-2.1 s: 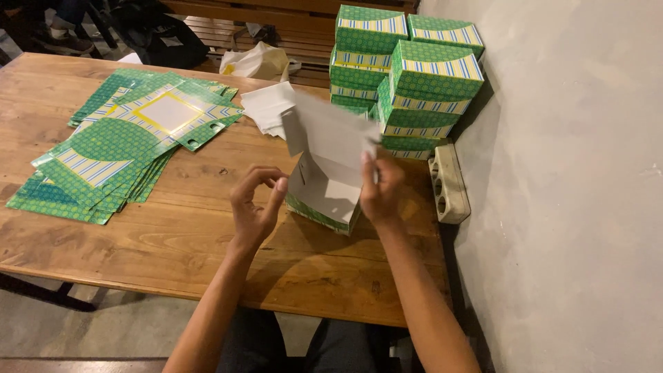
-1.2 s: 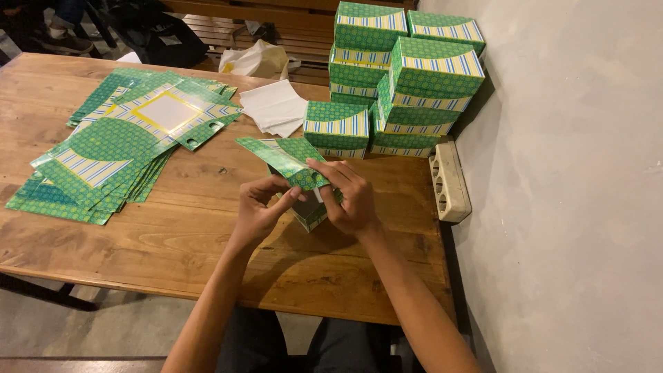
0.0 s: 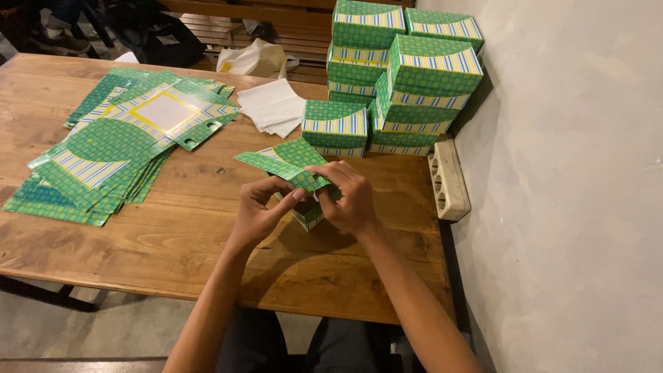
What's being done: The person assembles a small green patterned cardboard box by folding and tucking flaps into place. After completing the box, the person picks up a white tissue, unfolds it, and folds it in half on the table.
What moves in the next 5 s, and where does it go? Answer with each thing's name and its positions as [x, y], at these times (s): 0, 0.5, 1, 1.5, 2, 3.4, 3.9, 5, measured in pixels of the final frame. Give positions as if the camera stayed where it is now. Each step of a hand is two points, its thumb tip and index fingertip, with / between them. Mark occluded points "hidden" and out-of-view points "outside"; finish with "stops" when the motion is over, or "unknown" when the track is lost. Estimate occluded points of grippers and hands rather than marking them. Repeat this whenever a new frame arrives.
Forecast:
green patterned cardboard box: [297, 178] [298, 179] [297, 179] [296, 178] [294, 175] [288, 164] stops
left hand: [308, 192]/[302, 197] [304, 194]/[298, 198] [303, 196]/[297, 201] [300, 195]/[292, 201] [280, 180]/[284, 182] [286, 179]/[285, 188] [287, 180]/[283, 195] [285, 179]/[280, 197]
right hand: [323, 181]/[304, 167] [323, 185]/[304, 170] [321, 187]/[303, 172] [319, 183]/[301, 170] [311, 181]/[306, 173] [303, 183]/[300, 173] stops

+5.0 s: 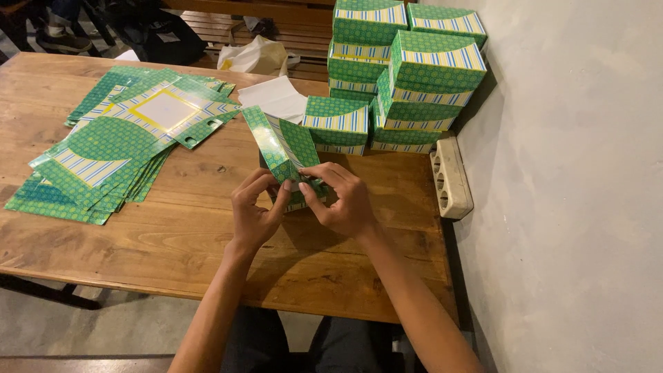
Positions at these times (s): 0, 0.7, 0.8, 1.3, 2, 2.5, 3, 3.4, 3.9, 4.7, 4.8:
green patterned cardboard box: [289, 164] [289, 164] [289, 164] [288, 165] [286, 167] [288, 170] [290, 178] [283, 176] [280, 174] [271, 175] [271, 176]
left hand: [285, 178]/[280, 195] [286, 179]/[280, 195] [284, 178]/[280, 195] [285, 180]/[280, 195] [279, 179]/[275, 190] [277, 177]/[279, 169] [278, 186]/[280, 175] [281, 186]/[281, 181] [286, 187]/[285, 185] stops
right hand: [302, 182]/[298, 173] [301, 184]/[298, 173] [301, 184]/[297, 174] [300, 184]/[297, 174] [309, 180]/[303, 176] [328, 167]/[326, 162] [322, 168]/[324, 164] [314, 171]/[314, 167] [304, 184]/[304, 180] [299, 186]/[296, 180] [298, 187]/[297, 182]

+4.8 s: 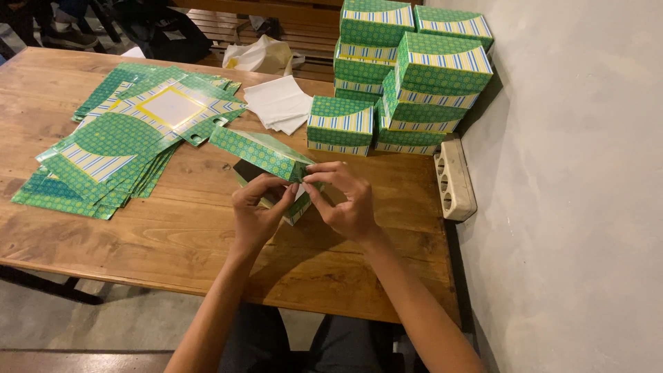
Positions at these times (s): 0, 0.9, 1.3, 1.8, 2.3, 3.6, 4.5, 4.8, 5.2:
green patterned cardboard box: [278, 173] [289, 180] [309, 182] [329, 176] [311, 159] [324, 163] [323, 164] [316, 160] [327, 166]
left hand: [296, 184]/[292, 184] [257, 173]/[222, 150] [262, 173]/[255, 167] [285, 183]/[293, 170] [281, 181]/[284, 176] [288, 183]/[287, 181] stops
right hand: [305, 185]/[303, 180] [339, 158]/[344, 154] [349, 154]/[353, 136] [303, 191]/[313, 200] [324, 167]/[326, 167] [308, 180]/[310, 177] [305, 179]/[307, 176] [318, 175]/[319, 173] [304, 185]/[307, 182]

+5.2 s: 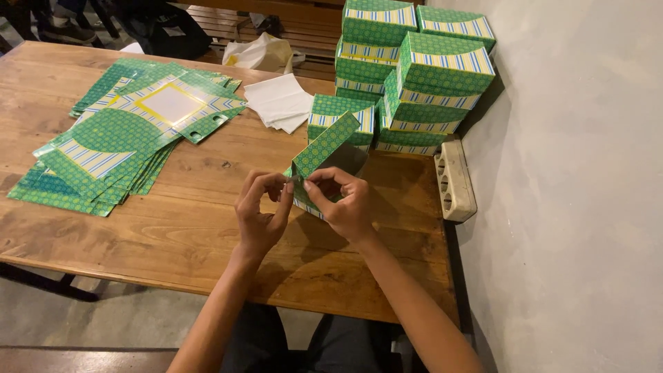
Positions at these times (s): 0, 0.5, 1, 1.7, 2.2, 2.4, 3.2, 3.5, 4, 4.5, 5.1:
green patterned cardboard box: [328, 166] [329, 166] [329, 166] [325, 163] [304, 164] [297, 174] [304, 178] [304, 179] [296, 181] [287, 184] [309, 196]
left hand: [289, 182]/[287, 181] [291, 182]/[289, 180] [291, 182]/[289, 181] [290, 180]/[280, 177] [255, 170]/[246, 164] [243, 169]/[231, 161] [244, 170]/[247, 158] [245, 170]/[248, 157] [236, 170]/[236, 154] [228, 170]/[229, 155] [252, 180]/[250, 155]
right hand: [305, 184]/[308, 181] [303, 184]/[307, 179] [303, 184]/[306, 179] [299, 185]/[295, 182] [322, 174]/[310, 170] [342, 162]/[339, 146] [342, 166]/[347, 136] [342, 162]/[346, 136] [337, 164]/[336, 148] [322, 175]/[324, 159] [346, 159]/[341, 159]

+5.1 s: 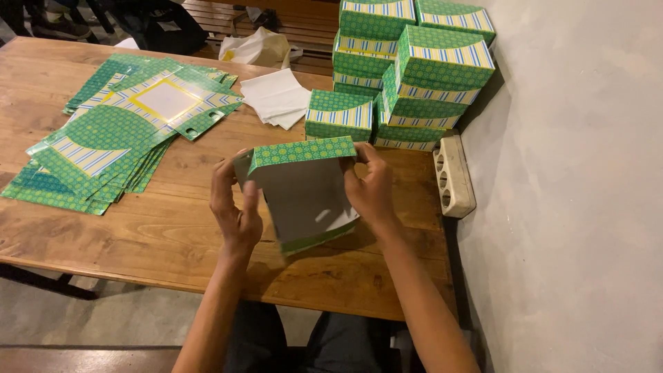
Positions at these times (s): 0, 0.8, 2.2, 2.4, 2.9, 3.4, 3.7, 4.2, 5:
green patterned cardboard box: [306, 194] [316, 202] [328, 206] [328, 209] [328, 210] [329, 209] [329, 208] [329, 213] [328, 198]
left hand: [248, 178]/[246, 152] [269, 174]/[252, 158] [286, 192]/[290, 187] [282, 197]/[285, 192] [283, 189]/[283, 181] [287, 189]/[289, 181] [294, 188]/[293, 182] [285, 183]/[291, 177] [273, 158]/[259, 139]
right hand: [344, 156]/[339, 156] [352, 152]/[350, 163] [309, 189]/[312, 183] [306, 192]/[307, 187] [307, 190]/[310, 186] [312, 188]/[314, 182] [313, 186]/[317, 181] [300, 191]/[300, 183] [326, 186]/[312, 179]

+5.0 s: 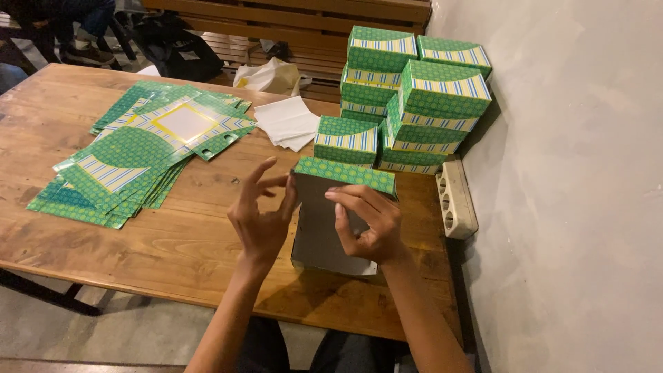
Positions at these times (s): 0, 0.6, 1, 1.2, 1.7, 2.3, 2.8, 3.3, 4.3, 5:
green patterned cardboard box: [337, 216] [338, 219] [349, 223] [365, 214] [356, 174] [354, 168] [362, 155] stops
white tissue: [287, 120] [287, 120] [287, 120] [287, 120] [287, 120] [287, 120] [287, 120] [286, 116] [249, 96] [254, 199]
left hand: [288, 177]/[276, 159] [323, 203]/[287, 166] [333, 192]/[318, 173] [340, 184]/[323, 165] [334, 217]/[317, 159] [326, 211]/[313, 170] [337, 203]/[324, 161] [266, 147]/[261, 150] [252, 130]/[221, 111] [248, 234]/[257, 232]
right hand: [337, 203]/[323, 197] [323, 205]/[318, 185] [350, 210]/[336, 198] [365, 204]/[352, 193] [342, 164]/[328, 151] [338, 160]/[321, 153] [301, 143]/[298, 137] [281, 140]/[285, 134] [270, 85]/[269, 85] [266, 241]/[270, 239]

